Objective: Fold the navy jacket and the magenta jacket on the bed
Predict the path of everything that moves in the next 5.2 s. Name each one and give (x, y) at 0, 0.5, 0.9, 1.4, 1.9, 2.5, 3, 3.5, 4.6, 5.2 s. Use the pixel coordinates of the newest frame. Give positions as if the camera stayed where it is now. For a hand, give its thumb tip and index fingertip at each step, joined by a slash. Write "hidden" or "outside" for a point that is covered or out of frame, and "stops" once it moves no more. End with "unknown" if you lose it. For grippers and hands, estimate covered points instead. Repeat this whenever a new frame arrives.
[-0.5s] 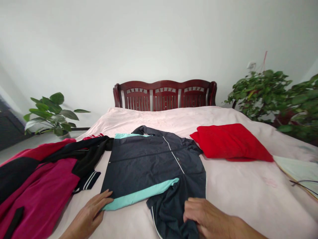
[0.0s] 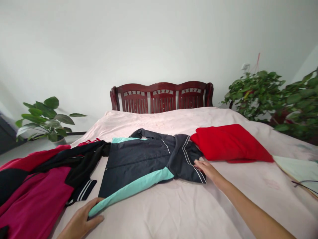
navy jacket with mint panels: (153, 161) (152, 163) (154, 167) (155, 168) (155, 168) (155, 168) (153, 169) (152, 166) (150, 164) (149, 170)
left hand: (104, 213)/(106, 202) (104, 186)/(104, 188) (107, 190)/(106, 191) (100, 188)/(101, 190) (107, 174)/(104, 170) (118, 173)/(120, 171) (128, 189)/(128, 187) (121, 183)/(119, 187) (124, 167)/(132, 165) (134, 193)/(133, 195)
right hand: (196, 159)/(194, 162) (200, 172)/(196, 162) (202, 179)/(197, 171) (157, 192)/(154, 179) (157, 191)/(155, 179) (159, 192)/(155, 180) (184, 169)/(180, 163) (193, 155)/(194, 154) (168, 187)/(160, 185) (196, 173)/(184, 162)

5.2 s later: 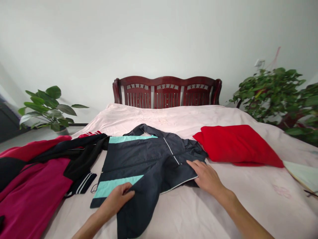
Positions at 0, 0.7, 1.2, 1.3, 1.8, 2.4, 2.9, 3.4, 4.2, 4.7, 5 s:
left hand: (134, 191)/(132, 193) (114, 170)/(109, 171) (110, 178)/(105, 177) (111, 172)/(107, 171) (109, 181)/(103, 174) (102, 186)/(99, 172) (128, 179)/(130, 167) (123, 189)/(125, 174) (121, 179)/(124, 171) (122, 164)/(122, 162) (115, 145)/(118, 143)
right hand: (199, 174)/(188, 162) (205, 170)/(193, 162) (203, 170)/(193, 162) (203, 169)/(194, 162) (204, 172)/(201, 167) (211, 180)/(201, 175) (169, 175)/(164, 164) (183, 175)/(179, 165) (184, 172)/(181, 163) (187, 155)/(185, 157) (178, 139)/(176, 136)

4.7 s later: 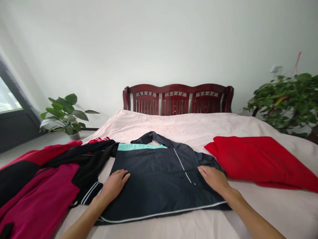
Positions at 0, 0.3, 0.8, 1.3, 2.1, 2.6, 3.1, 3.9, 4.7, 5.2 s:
navy jacket with mint panels: (162, 181) (162, 181) (158, 174) (160, 181) (163, 182) (163, 180) (166, 180) (161, 181) stops
left hand: (128, 175)/(128, 172) (123, 153)/(125, 151) (125, 153)/(130, 144) (119, 165)/(123, 167) (143, 174)/(147, 166) (152, 179)/(155, 167) (140, 154)/(140, 144) (129, 144)/(125, 147) (121, 161)/(117, 160) (119, 159)/(115, 154)
right hand: (199, 168)/(197, 171) (188, 149)/(186, 146) (176, 146)/(180, 143) (191, 156)/(189, 157) (189, 153)/(187, 153) (164, 147)/(162, 145) (179, 163)/(174, 158) (187, 155)/(189, 158) (187, 152)/(188, 153) (196, 156)/(192, 155)

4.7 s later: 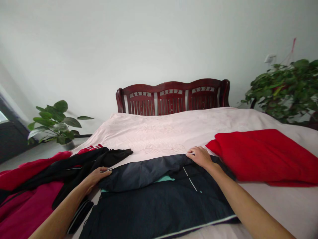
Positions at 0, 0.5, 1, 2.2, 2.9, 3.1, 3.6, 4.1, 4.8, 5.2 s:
left hand: (114, 171)/(111, 170) (112, 169)/(108, 163) unknown
right hand: (188, 153)/(189, 154) (198, 157)/(194, 156) (193, 153)/(188, 150) (170, 170)/(161, 168) (175, 171)/(164, 163) (177, 174)/(167, 174) (168, 162)/(166, 154) (194, 154)/(190, 149) (185, 147)/(188, 152) (188, 152)/(190, 155)

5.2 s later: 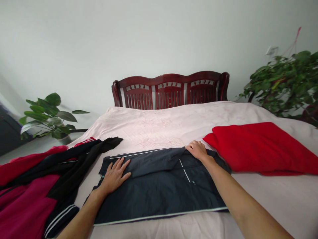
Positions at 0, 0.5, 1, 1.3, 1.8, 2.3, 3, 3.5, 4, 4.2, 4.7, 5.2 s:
navy jacket with mint panels: (159, 183) (158, 184) (158, 185) (158, 184) (157, 183) (159, 184) (161, 186) (161, 186) (161, 186) (159, 188) (157, 192) (172, 232)
left hand: (129, 172)/(130, 160) (129, 172)/(130, 160) (155, 161)/(155, 159) (177, 166)/(174, 153) (168, 163)/(174, 154) (170, 171)/(178, 160) (145, 168)/(149, 157) (114, 167)/(116, 161) (95, 187)/(96, 192) (102, 190)/(98, 198) (100, 195)/(94, 200) (96, 211)/(92, 206)
right hand: (185, 145)/(188, 148) (181, 151)/(180, 146) (200, 145)/(195, 140) (193, 147)/(189, 143) (189, 151)/(186, 150) (184, 146)/(186, 150) (158, 157)/(160, 148) (173, 157)/(174, 149) (175, 203)/(169, 184) (200, 199)/(195, 184) (221, 183)/(220, 179) (262, 211)/(259, 203)

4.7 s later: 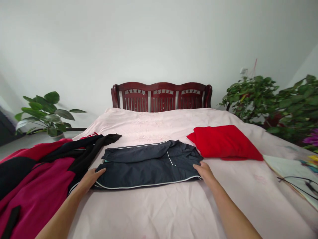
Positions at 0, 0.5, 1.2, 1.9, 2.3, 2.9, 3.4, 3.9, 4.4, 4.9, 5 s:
navy jacket with mint panels: (150, 166) (158, 183) (155, 181) (155, 181) (155, 181) (155, 181) (155, 181) (155, 181) (159, 184) stops
left hand: (108, 171)/(103, 175) (105, 182)/(101, 180) (131, 168)/(131, 158) (109, 164)/(106, 160) unknown
right hand: (194, 164)/(194, 162) (215, 178)/(216, 174) (163, 162)/(161, 155) (179, 162)/(178, 155) (181, 166)/(180, 158) (144, 191)/(144, 175) (178, 181)/(178, 171) (169, 202)/(164, 198) (168, 182)/(169, 188) (175, 194)/(168, 189) (179, 197)/(170, 190)

